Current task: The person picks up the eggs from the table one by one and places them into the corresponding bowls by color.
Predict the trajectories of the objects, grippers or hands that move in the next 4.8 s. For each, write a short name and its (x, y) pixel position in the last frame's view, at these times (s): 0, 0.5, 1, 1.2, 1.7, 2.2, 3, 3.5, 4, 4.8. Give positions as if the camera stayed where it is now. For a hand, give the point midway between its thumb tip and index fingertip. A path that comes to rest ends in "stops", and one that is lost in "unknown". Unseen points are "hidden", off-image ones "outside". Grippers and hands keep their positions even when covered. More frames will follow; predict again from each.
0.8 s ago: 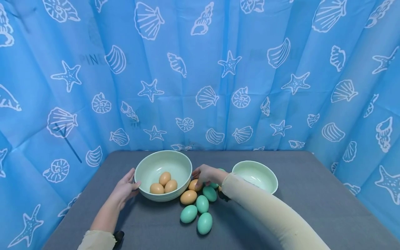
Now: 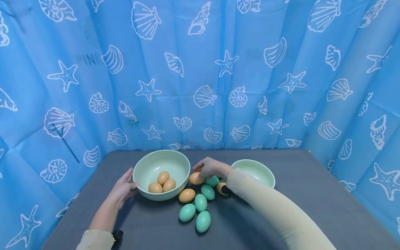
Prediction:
brown egg: (196, 178) (197, 173) (195, 169) (193, 168) (184, 170) (175, 172) (165, 182) (165, 186) (163, 187) (161, 188)
right hand: (198, 176) (200, 170) (197, 165) (195, 165) (186, 166) (177, 167) (165, 178) (165, 182) stops

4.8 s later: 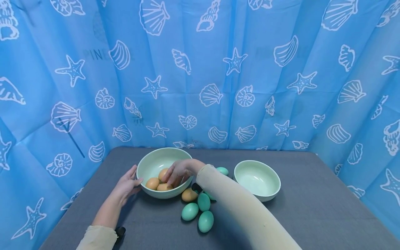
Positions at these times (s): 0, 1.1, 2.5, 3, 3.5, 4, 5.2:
brown egg: (189, 195) (189, 195) (190, 194) (189, 195) (195, 187) (199, 178) (181, 173)
right hand: (169, 183) (193, 167) (195, 188) (195, 191) (199, 184) (204, 175) (186, 169)

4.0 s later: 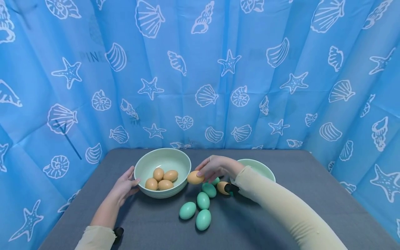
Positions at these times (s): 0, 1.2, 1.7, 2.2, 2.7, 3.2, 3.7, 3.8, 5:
brown egg: (196, 177) (178, 173) (170, 176) (162, 183) (163, 184) stops
right hand: (200, 174) (182, 168) (173, 171) (166, 178) (167, 181) (167, 184) (172, 177) (174, 175) (224, 178)

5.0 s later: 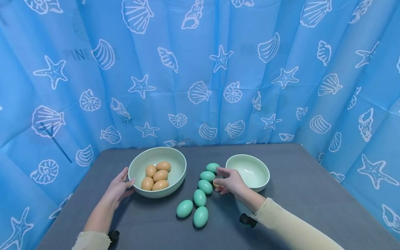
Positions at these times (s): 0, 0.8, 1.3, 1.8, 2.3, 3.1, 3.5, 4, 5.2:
brown egg: (219, 184) (219, 183) (219, 186) (218, 183) (217, 179) (213, 172) (210, 169) (206, 167) (178, 166)
right hand: (219, 174) (222, 180) (222, 182) (219, 180) (219, 176) (215, 170) (211, 165) (208, 163) (179, 161)

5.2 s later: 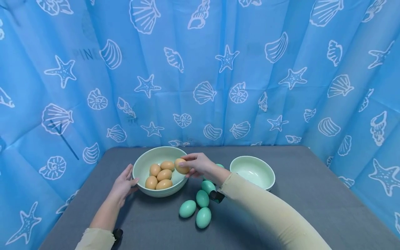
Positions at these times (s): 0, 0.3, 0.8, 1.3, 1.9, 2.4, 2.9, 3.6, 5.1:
brown egg: (182, 166) (175, 168) (173, 174) (173, 180) (172, 183) (170, 183) (176, 178) stops
right hand: (183, 161) (175, 163) (173, 173) (173, 178) (173, 184) (172, 181) (182, 163) (231, 150) (275, 166)

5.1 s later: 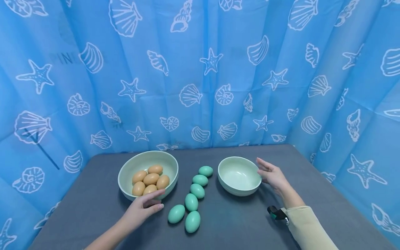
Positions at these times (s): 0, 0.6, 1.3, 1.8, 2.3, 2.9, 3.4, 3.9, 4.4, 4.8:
green egg: (176, 214) (176, 214) (177, 213) (177, 213) (178, 209) (187, 203) (193, 197) (204, 190) (211, 184) (215, 180)
left hand: (169, 197) (177, 207) (181, 213) (184, 214) (183, 209) (192, 201) (199, 194) (209, 188) (216, 182) (220, 178)

